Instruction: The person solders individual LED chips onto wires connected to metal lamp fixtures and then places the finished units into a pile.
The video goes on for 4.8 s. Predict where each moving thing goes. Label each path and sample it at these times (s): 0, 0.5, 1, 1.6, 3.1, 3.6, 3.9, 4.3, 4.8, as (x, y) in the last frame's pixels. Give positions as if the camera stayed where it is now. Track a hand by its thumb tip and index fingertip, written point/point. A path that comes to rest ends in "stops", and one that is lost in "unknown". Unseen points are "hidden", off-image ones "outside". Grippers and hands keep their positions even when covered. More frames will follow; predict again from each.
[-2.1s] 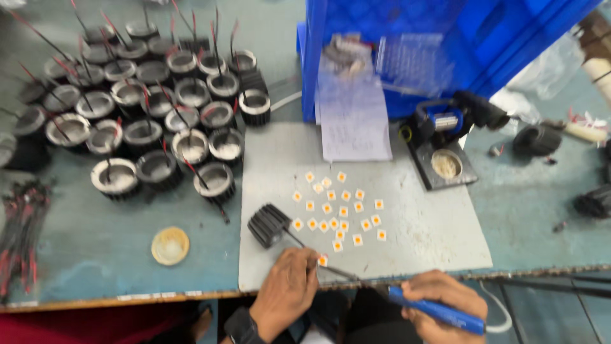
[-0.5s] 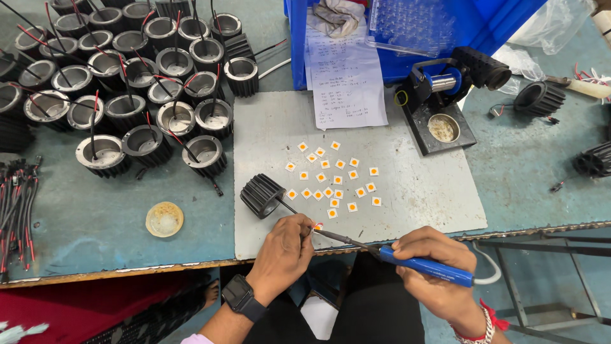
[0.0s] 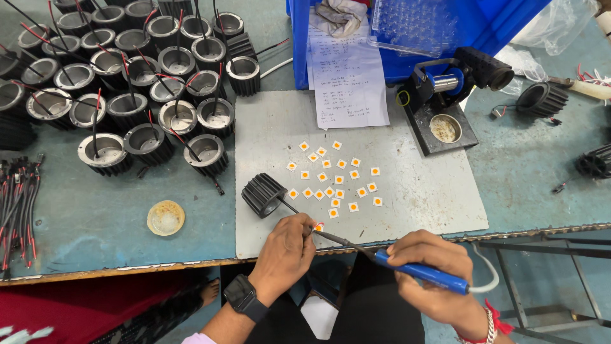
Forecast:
blue soldering iron: (412, 268) (503, 245) outside (521, 95) (527, 102) stops
black finned lamp fixture with wire: (264, 194) (264, 194) (264, 194) (262, 195) hidden (537, 142) stops
black finned lamp fixture with wire: (205, 154) (205, 154) (205, 154) (205, 154) (205, 154) (200, 151) (202, 152) (215, 182) (236, 212)
white and orange LED chip: (333, 212) (333, 212) (333, 212) (333, 212) (333, 212) (333, 212) (333, 212) (333, 212) (317, 230)
left hand: (309, 238)/(308, 222) (308, 240)/(307, 224) (304, 235)/(294, 212) (307, 234)/(296, 202) (290, 233)/(268, 203) (187, 141)/(173, 135) (201, 149)/(201, 142) (243, 201)/(247, 185) (287, 239)/(285, 217)
right hand: (402, 272)/(394, 261) (489, 247)/(491, 237) (605, 138)/outside (515, 106)/(527, 94) unknown

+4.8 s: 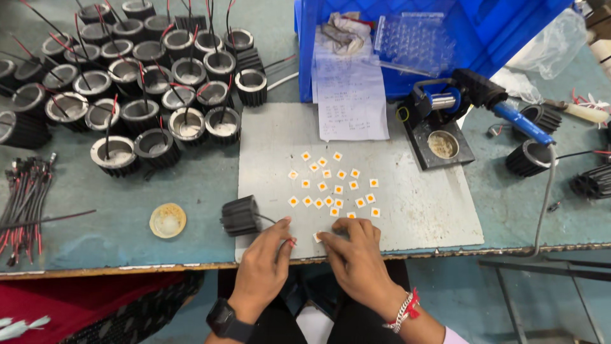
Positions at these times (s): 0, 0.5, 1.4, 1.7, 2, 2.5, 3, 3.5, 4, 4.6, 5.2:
blue soldering iron: (516, 119) (516, 119) (516, 119) (516, 119) (516, 119) (516, 119) (516, 119) (546, 141) (453, 236) (389, 255) (382, 261)
left hand: (289, 243)/(288, 222) (305, 249)/(304, 241) (303, 247)/(299, 249) (303, 244)/(299, 247) (301, 239)/(298, 244) (304, 243)/(303, 241) stops
right hand: (329, 250)/(322, 234) (321, 248)/(320, 237) (320, 249)/(319, 236) (321, 248)/(319, 236) (321, 248)/(318, 236) (320, 247)/(318, 236) (480, 150)/(485, 150) (545, 140)/(563, 135) (448, 257)/(456, 241) (395, 268)/(395, 255) (385, 275)/(382, 264)

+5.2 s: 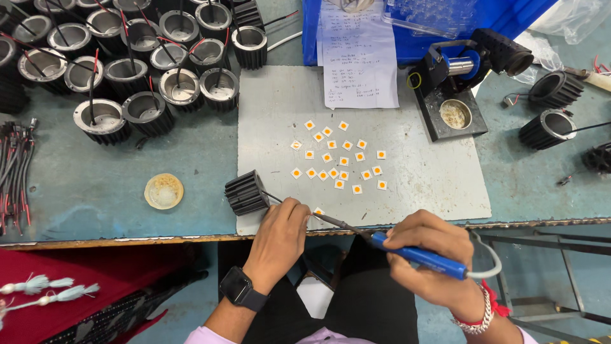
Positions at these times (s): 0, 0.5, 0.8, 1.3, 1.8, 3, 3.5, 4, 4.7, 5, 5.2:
blue soldering iron: (412, 253) (420, 249) (464, 230) (394, 222) (360, 215) (347, 193) (340, 185) (327, 189) (324, 185) (325, 186) (327, 190)
white and orange LED chip: (318, 212) (318, 212) (318, 212) (322, 220) (327, 222) (325, 218) (322, 213) (313, 211) (313, 212) (314, 211) (312, 221)
left hand: (306, 220)/(307, 213) (306, 219)/(307, 213) (307, 218)/(306, 214) (309, 222)/(309, 217) (307, 226)/(314, 216) (317, 210)/(321, 205) (316, 211)/(317, 208) (308, 216)/(301, 210) stops
right hand: (393, 254)/(391, 243) (403, 248)/(402, 236) (439, 225)/(446, 215) (370, 223)/(373, 210) (331, 228)/(342, 200) (334, 219)/(326, 182) (333, 214)/(322, 178) (321, 215)/(318, 180) (319, 217)/(312, 179) (320, 218)/(311, 181) (320, 220)/(313, 184)

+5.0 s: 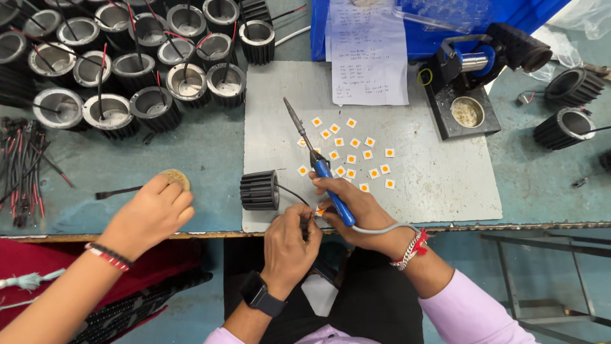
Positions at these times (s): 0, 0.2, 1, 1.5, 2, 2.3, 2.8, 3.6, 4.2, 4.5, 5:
left hand: (313, 220)/(307, 210) (311, 219)/(306, 208) (314, 215)/(311, 200) (315, 217)/(312, 205) (313, 221)/(310, 209) (314, 220)/(316, 213) (316, 218)/(318, 209) (317, 216)/(318, 198) (317, 216)/(318, 200) stops

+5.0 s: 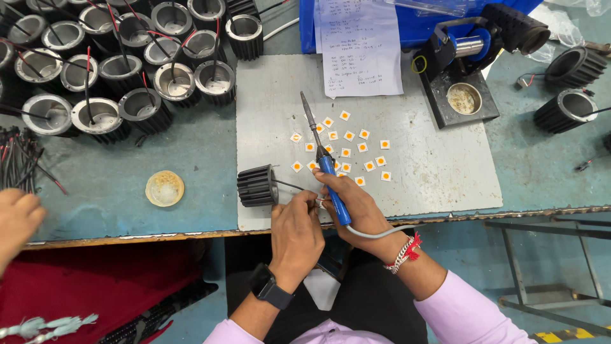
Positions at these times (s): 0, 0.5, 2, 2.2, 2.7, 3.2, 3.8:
blue soldering iron: (332, 186) (350, 186) (412, 265) (407, 264) (403, 262) (434, 261) outside
right hand: (325, 206)/(318, 173) (343, 202)/(343, 173) (414, 268)/(401, 252) (412, 268)/(399, 252) (407, 267)/(392, 252) (434, 259)/(427, 243) outside

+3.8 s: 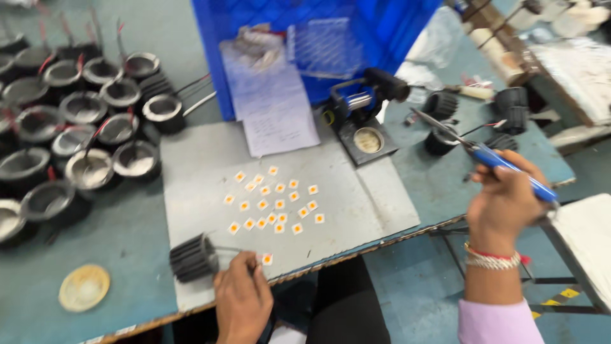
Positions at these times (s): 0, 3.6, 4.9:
blue soldering iron: (504, 168) (415, 130) (415, 130)
black finned lamp fixture with wire: (194, 258) (458, 148) (458, 148)
black finned lamp fixture with wire: (136, 161) (121, 163) (188, 282)
white and orange LED chip: (234, 228) (234, 228) (262, 282)
left hand: (257, 269)/(251, 254) (137, 169)/(136, 157) (260, 308)/(253, 307)
right hand: (506, 170)/(508, 155) (368, 267)/(367, 260) (273, 292)/(262, 281)

